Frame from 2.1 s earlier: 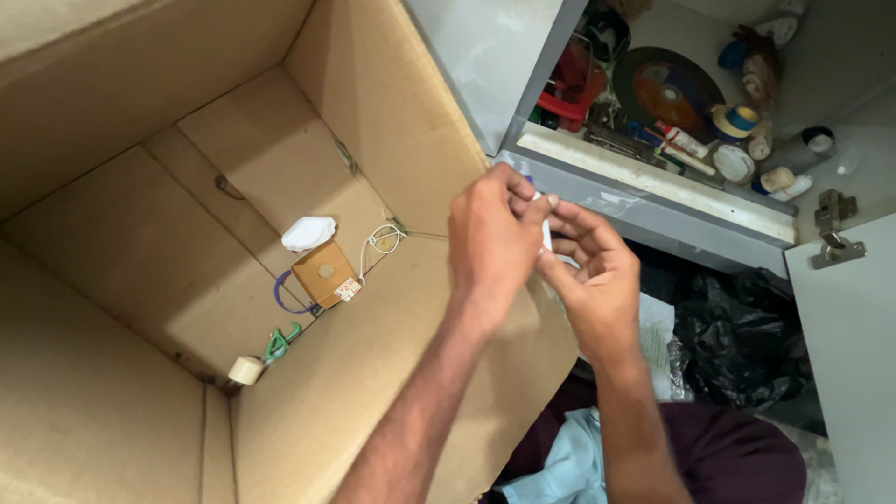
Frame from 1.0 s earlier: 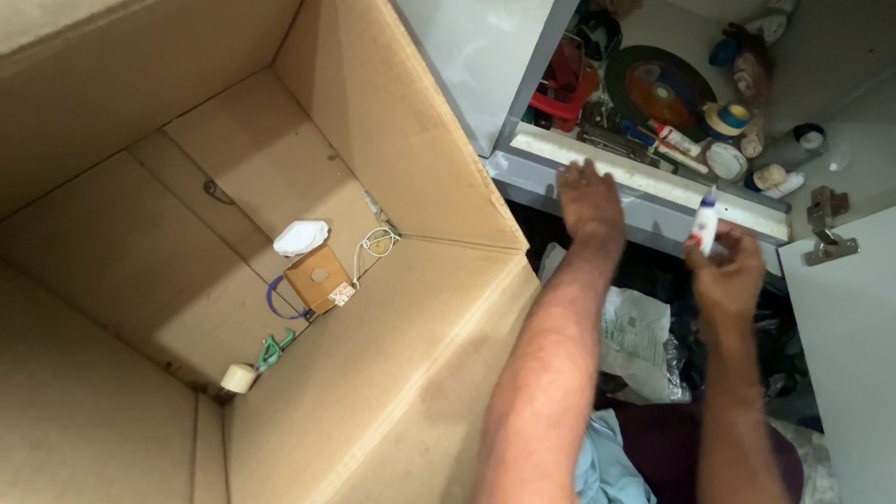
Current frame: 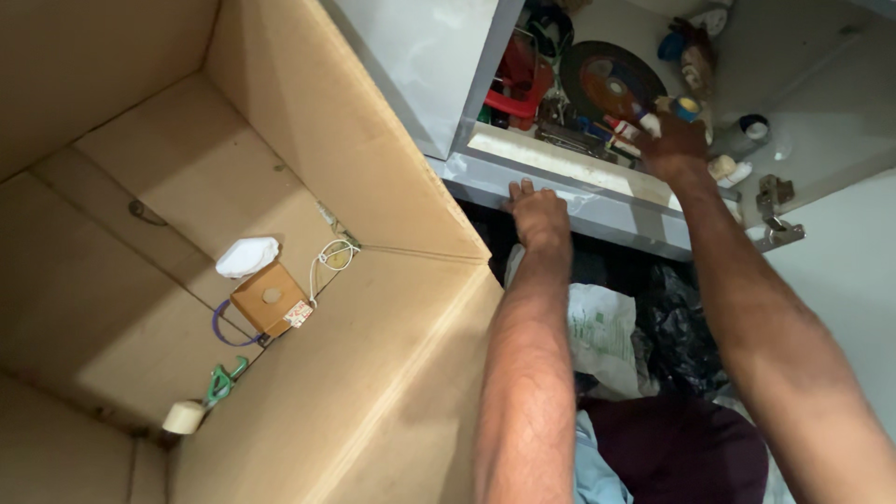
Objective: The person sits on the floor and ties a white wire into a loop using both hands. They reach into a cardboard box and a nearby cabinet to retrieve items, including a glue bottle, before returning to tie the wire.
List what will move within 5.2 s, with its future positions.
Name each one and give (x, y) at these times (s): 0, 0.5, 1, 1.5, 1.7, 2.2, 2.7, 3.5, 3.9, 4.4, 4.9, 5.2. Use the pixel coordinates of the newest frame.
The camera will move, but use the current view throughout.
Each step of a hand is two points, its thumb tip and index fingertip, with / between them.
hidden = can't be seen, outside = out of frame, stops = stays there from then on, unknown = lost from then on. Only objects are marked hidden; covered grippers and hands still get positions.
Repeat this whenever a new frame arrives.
white glue bottle with blue cap: (648, 123) (642, 130) (640, 122) (648, 102) (672, 129) (652, 224) (660, 218) (593, 194) (593, 200) (593, 192) stops
white glue bottle with red cap: (623, 129) (623, 129) (623, 125) (637, 98) (661, 113) (643, 202) (642, 219) (616, 202) (620, 203) (625, 196) stops
small white bottle: (736, 174) (736, 174) (736, 174) (736, 174) (736, 174) (736, 174) (736, 174) (736, 174) (734, 168) (732, 162) stops
left hand: (553, 202)/(541, 195) (553, 210)/(548, 199) (552, 209)/(549, 203) (551, 207)/(549, 203) (551, 206)/(547, 201) (632, 228)/(601, 210) (664, 233)/(643, 227) (624, 227)/(602, 222) (629, 227)/(612, 218) (629, 220)/(606, 212) stops
right hand: (633, 136)/(656, 118) (636, 139)/(641, 110) (633, 140)/(646, 108) (644, 120)/(652, 94) (652, 138)/(667, 119) (627, 229)/(631, 218) (649, 240)/(668, 225) (663, 232)/(666, 224) (725, 176)/(737, 156) (720, 172)/(731, 150) (736, 152)/(751, 139) (748, 156)/(765, 140)

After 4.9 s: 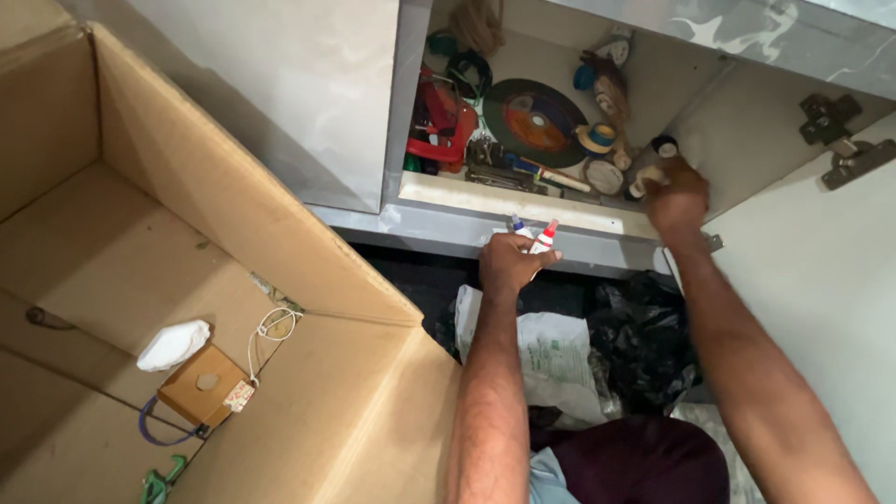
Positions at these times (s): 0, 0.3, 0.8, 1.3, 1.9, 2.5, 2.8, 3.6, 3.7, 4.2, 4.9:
white glue bottle with blue cap: (521, 231) (521, 231) (523, 232) (522, 231) (523, 230) (551, 225) (578, 221) (602, 175) (602, 170) (588, 162) (587, 159)
white glue bottle with red cap: (543, 242) (543, 242) (545, 243) (543, 243) (545, 240) (566, 238) (577, 235) (531, 253) (531, 255) (533, 252) (533, 245)
left hand: (560, 256)/(538, 250) (559, 256)/(539, 251) (559, 257)/(538, 252) (558, 257)/(538, 253) (559, 255)/(539, 251) (580, 247)/(566, 243) (592, 245)/(581, 229) (517, 244)/(519, 241) stops
right hand: (648, 179)/(659, 166) (658, 182)/(670, 166) (645, 189)/(650, 172) (648, 191)/(648, 176) (623, 201)/(628, 185) (560, 268)/(560, 246) (576, 251)/(574, 236) (594, 186)/(607, 179) (589, 182)/(607, 172) (578, 174)/(594, 162) (577, 172)/(595, 155)

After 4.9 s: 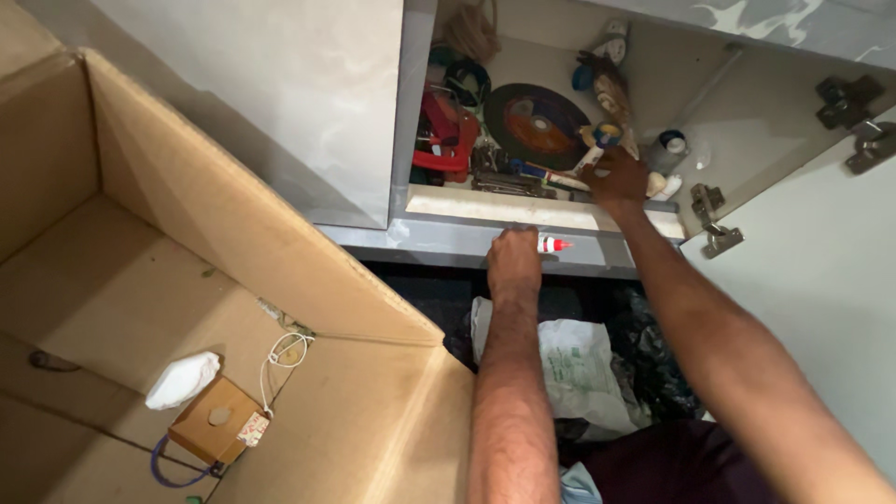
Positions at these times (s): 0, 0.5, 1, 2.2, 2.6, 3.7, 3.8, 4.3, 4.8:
white glue bottle with red cap: (546, 245) (546, 229) (584, 210) (573, 180) (557, 181) stops
white wire: (286, 351) (286, 351) (286, 351) (286, 351) (286, 351) (286, 351) (286, 351) (270, 344) (254, 337)
left hand: (525, 242)/(529, 240) (539, 246)/(532, 233) (527, 251)/(528, 237) (533, 255)/(534, 242) (533, 255)/(533, 243) (553, 269)/(544, 284) (558, 282)/(540, 285) (355, 360)/(348, 355) (275, 373)/(259, 343)
right hand: (583, 170)/(599, 152) (569, 224)/(572, 208) (585, 219)/(597, 203) (575, 187)/(583, 170) (574, 206)/(600, 173) (546, 252)/(551, 247) (545, 244)/(547, 238) (342, 369)/(336, 361) (310, 400)/(281, 369)

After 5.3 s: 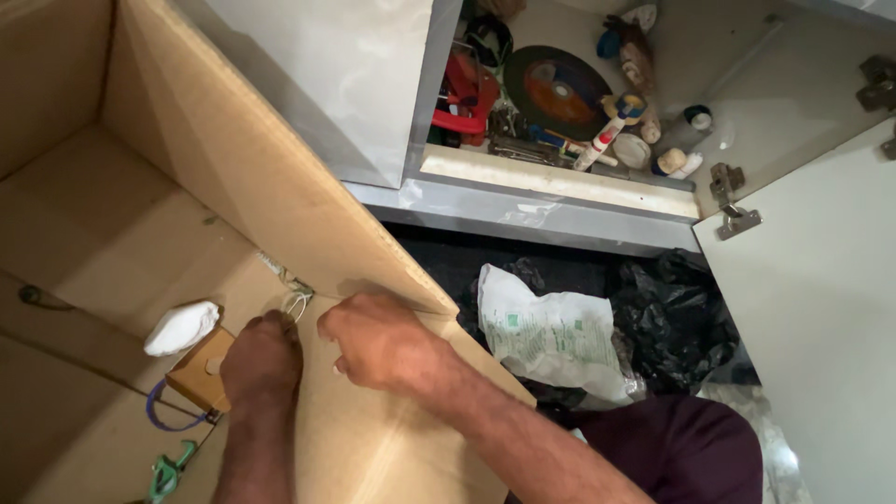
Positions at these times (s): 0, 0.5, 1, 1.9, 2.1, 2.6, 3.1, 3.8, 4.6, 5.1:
white wire: (295, 304) (300, 358) (481, 287) (575, 299) (579, 297) (582, 295) (582, 300) (580, 303) (587, 279) (487, 271)
left hand: (289, 326)/(284, 324) (309, 329)/(313, 340) (495, 289)/(489, 280) (571, 303)/(572, 303) (575, 301)/(576, 292) (581, 291)/(578, 287) (581, 295)/(583, 287) (578, 295)/(566, 295) (513, 270)/(522, 277) (546, 286)/(529, 263)
right hand: (343, 365)/(332, 337) (335, 335)/(306, 309) (503, 306)/(506, 282) (584, 311)/(582, 301) (590, 298)/(586, 298) (589, 301)/(586, 290) (588, 306)/(584, 296) (580, 303)/(574, 301) (667, 286)/(654, 286) (585, 302)/(582, 299)

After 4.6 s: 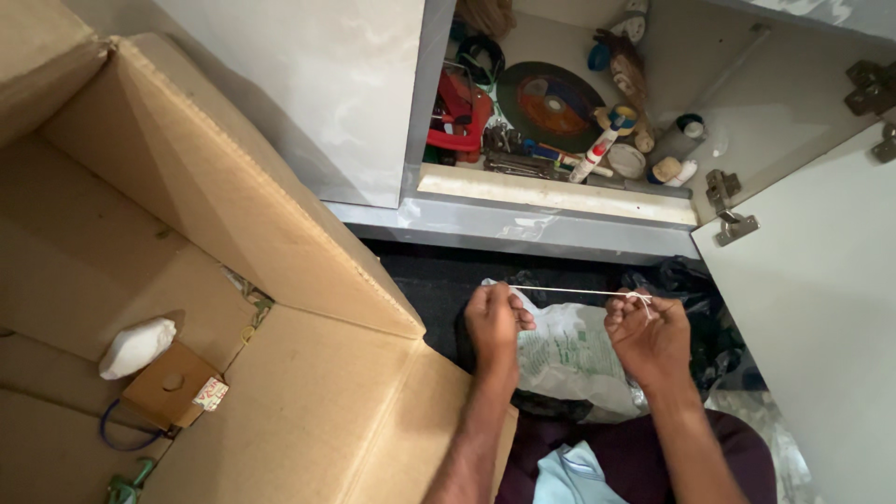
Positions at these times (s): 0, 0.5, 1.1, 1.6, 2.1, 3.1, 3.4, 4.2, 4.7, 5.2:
white wire: (574, 291) (474, 285) (467, 278) (547, 306) (567, 306) (574, 305) (586, 291) (543, 291) (559, 300) (566, 311)
left hand: (500, 283)/(509, 290) (532, 300)/(515, 277) (508, 294)/(496, 284) (553, 314)/(551, 314) (559, 309)/(550, 313) (521, 310)/(523, 302) (538, 302)/(543, 299) (543, 292)/(549, 298) (542, 292)/(548, 299) (565, 308)/(560, 304)
right hand: (654, 297)/(640, 298) (573, 315)/(570, 312) (517, 356)/(507, 337) (565, 318)/(559, 317) (592, 314)/(579, 312) (625, 304)/(607, 307) (646, 293)/(643, 295) (574, 328)/(567, 299) (557, 314)/(552, 299) (568, 316)/(573, 308)

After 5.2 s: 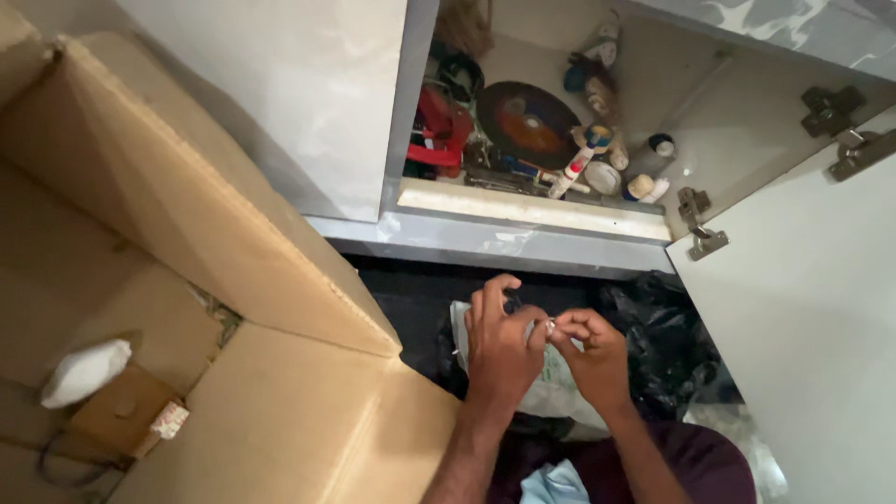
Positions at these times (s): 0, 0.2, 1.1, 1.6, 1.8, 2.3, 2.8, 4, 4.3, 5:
white wire: (549, 326) (546, 327) (545, 327) (548, 328) (552, 328) (549, 327) (548, 325) (535, 316) (529, 312) (514, 299)
left hand: (547, 324)/(542, 320) (545, 328)/(539, 324) (541, 329)/(531, 325) (543, 324)/(537, 325) (546, 332)/(531, 335) (546, 320)/(539, 322) (541, 321)/(534, 325) (522, 306)/(513, 307) (520, 304)/(512, 305) (482, 289)/(474, 275)
right hand: (551, 331)/(556, 323) (549, 337)/(551, 325) (546, 336)/(544, 323) (552, 332)/(551, 324) (568, 329)/(557, 326) (551, 333)/(546, 326) (550, 331)/(547, 321) (552, 304)/(548, 305) (537, 310)/(533, 300) (578, 291)/(573, 294)

